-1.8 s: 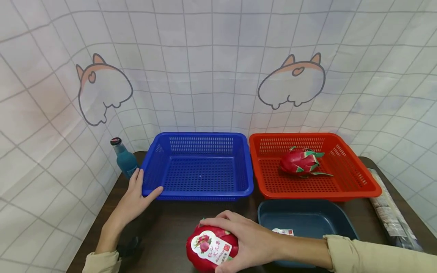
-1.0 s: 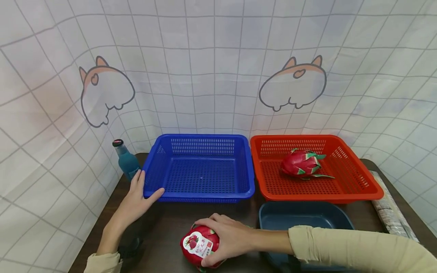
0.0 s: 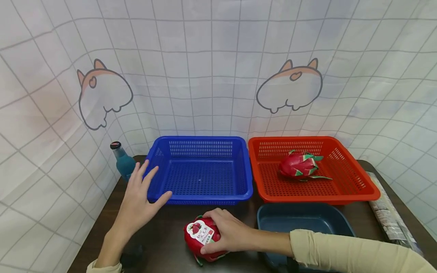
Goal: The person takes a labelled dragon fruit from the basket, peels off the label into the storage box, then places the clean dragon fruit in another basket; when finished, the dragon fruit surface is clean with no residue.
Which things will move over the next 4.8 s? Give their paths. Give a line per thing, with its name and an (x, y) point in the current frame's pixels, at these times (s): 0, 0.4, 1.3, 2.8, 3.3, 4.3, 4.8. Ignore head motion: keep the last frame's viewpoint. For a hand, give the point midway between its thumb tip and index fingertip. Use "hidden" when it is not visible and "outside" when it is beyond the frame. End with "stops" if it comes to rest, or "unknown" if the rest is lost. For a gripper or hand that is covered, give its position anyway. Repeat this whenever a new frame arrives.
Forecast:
white and red fruit label: (200, 231) (200, 231) (200, 232) (198, 234) (198, 234) (222, 228) (295, 227)
left hand: (167, 179) (200, 216) (203, 224) (205, 228) stops
right hand: (202, 230) (204, 230) (204, 231) (200, 221) (200, 219) (221, 212) (284, 218)

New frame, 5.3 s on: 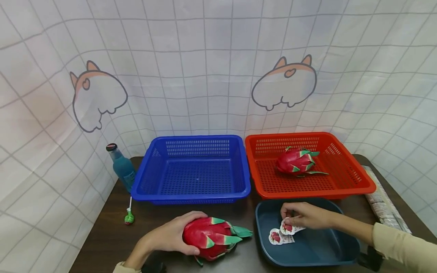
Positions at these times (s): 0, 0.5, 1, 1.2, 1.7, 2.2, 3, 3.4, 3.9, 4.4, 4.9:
red dragon fruit: (210, 238) (210, 238) (210, 239) (210, 238) (210, 239) (210, 238) (210, 238) (211, 238) (210, 239) (204, 233) (202, 228)
left hand: (204, 228) (204, 228) (204, 228) (204, 228) (204, 228) (204, 227) (205, 228) (206, 229) (205, 229) (197, 222) (196, 219)
right hand: (281, 218) (276, 217) (279, 218) (278, 219) (280, 219) (291, 206) (337, 167) (350, 168) (347, 171) (343, 174) (344, 174)

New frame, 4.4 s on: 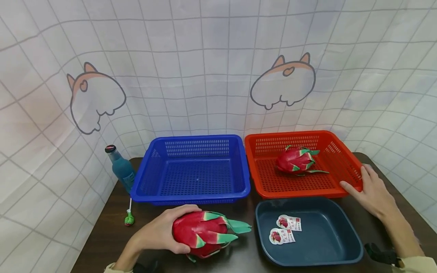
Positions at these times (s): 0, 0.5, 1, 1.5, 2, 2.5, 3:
red dragon fruit: (203, 234) (202, 229) (236, 214) (284, 173) (298, 166) (301, 173) (293, 178)
left hand: (197, 223) (195, 220) (230, 209) (277, 171) (292, 163) (300, 170) (288, 174)

